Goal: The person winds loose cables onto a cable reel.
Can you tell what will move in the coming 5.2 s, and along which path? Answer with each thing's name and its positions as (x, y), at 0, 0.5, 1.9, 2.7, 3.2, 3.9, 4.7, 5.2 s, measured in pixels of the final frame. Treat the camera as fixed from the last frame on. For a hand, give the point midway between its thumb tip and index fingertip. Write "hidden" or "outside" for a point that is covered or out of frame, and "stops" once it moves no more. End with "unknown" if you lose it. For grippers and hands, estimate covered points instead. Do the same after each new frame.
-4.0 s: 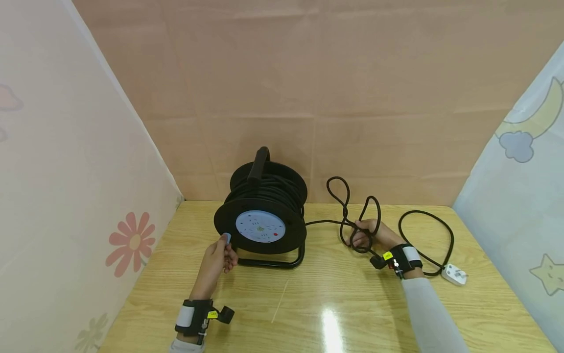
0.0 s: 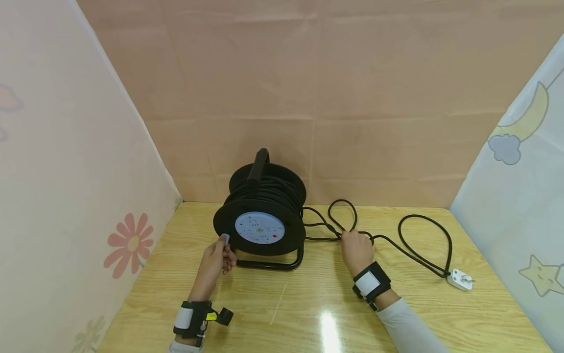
black cable with white plug: (346, 231) (345, 231) (345, 225) (351, 225) (359, 224) (367, 223) (357, 224) (352, 231)
right hand: (354, 243) (350, 239) (351, 241) (354, 232) (362, 228) (370, 225) (356, 228) (356, 232)

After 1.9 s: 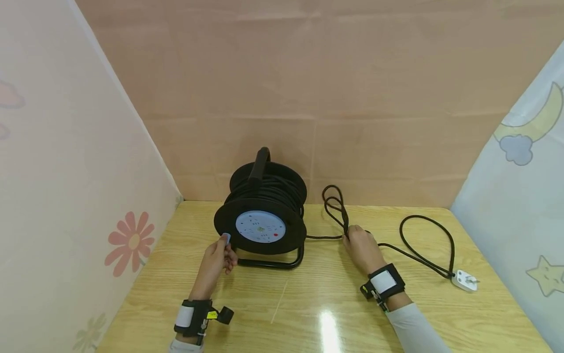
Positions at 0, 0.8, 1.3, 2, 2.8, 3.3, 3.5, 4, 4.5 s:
black cable with white plug: (346, 225) (352, 224) (360, 224) (368, 222) (358, 223) (353, 230) (355, 230) (360, 230) (362, 225)
right hand: (351, 241) (355, 232) (363, 228) (371, 225) (357, 228) (357, 232) (360, 233) (367, 236) (363, 230)

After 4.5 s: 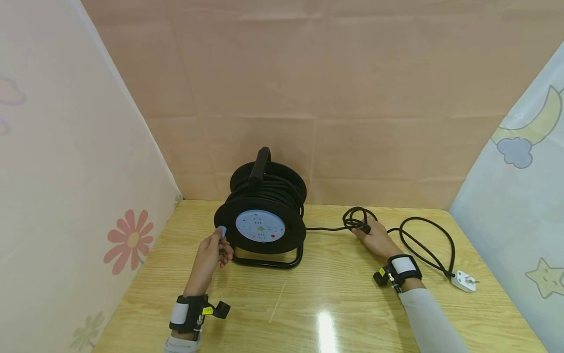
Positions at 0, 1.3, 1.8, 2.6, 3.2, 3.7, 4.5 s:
black cable with white plug: (361, 226) (368, 223) (366, 221) (361, 219) (365, 213) (370, 219) (373, 225)
left hand: (225, 239) (225, 240) (226, 240) (226, 241) (225, 238) (223, 233) (225, 224)
right hand: (362, 231) (359, 229) (355, 220) (360, 219) (367, 215) (367, 217) (365, 222)

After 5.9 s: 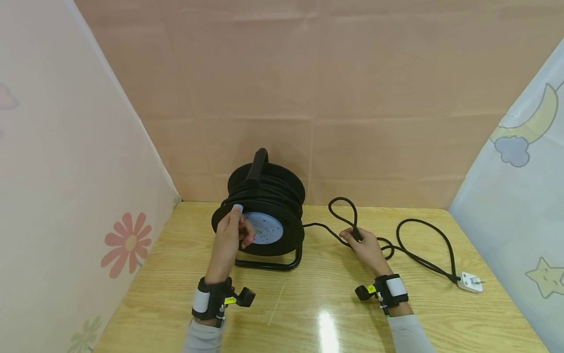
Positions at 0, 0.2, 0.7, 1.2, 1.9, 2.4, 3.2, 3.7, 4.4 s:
black cable with white plug: hidden (357, 232) (353, 234) (359, 230) (360, 228) (372, 234) (364, 233) (351, 231) (345, 244)

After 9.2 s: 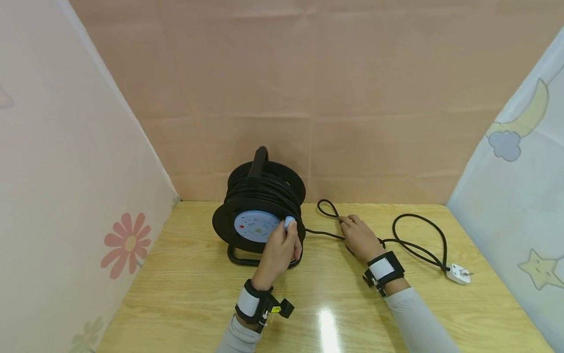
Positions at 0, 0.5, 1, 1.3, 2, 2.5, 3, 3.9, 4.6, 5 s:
black cable with white plug: (342, 224) (344, 223) (345, 227) (344, 237) (341, 240) (342, 237) (343, 235) (342, 236) (345, 236) (351, 237)
right hand: (348, 233) (348, 230) (346, 233) (342, 220) (341, 217) (349, 212) (356, 208) (353, 228) (362, 211) (369, 211)

